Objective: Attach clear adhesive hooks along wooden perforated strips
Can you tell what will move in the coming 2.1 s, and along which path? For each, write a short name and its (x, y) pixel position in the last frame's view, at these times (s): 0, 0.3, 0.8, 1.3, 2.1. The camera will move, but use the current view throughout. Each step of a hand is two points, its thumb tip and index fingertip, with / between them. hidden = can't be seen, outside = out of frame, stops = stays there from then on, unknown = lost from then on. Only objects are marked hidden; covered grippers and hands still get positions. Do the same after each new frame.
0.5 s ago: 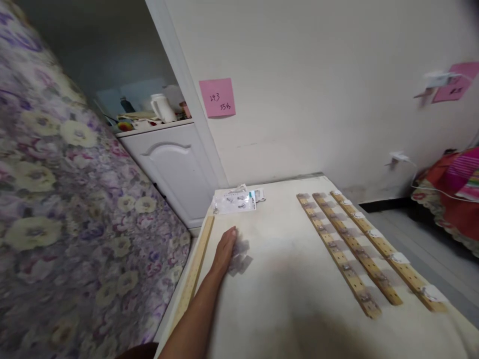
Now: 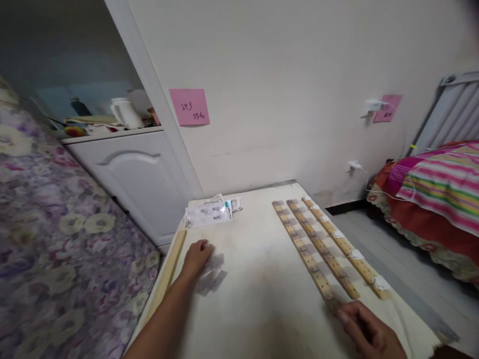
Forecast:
left hand: (212, 242)/(209, 244) (215, 243)/(212, 247) (214, 245)/(211, 241) (192, 273)/(187, 264) (187, 294)/(185, 283)

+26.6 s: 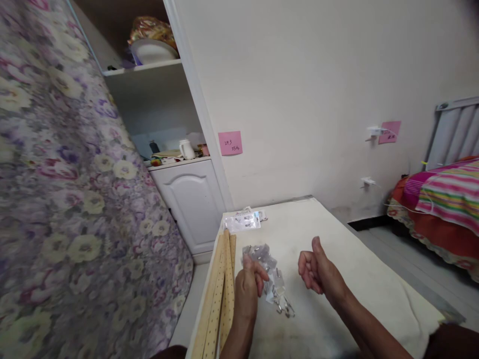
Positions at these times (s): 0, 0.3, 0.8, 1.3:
left hand: (246, 257)/(268, 282) (247, 253)/(268, 278) (246, 250)/(266, 275) (265, 264)/(269, 283)
right hand: (314, 239)/(303, 274) (317, 235)/(306, 269) (321, 234)/(309, 266) (302, 247)/(302, 271)

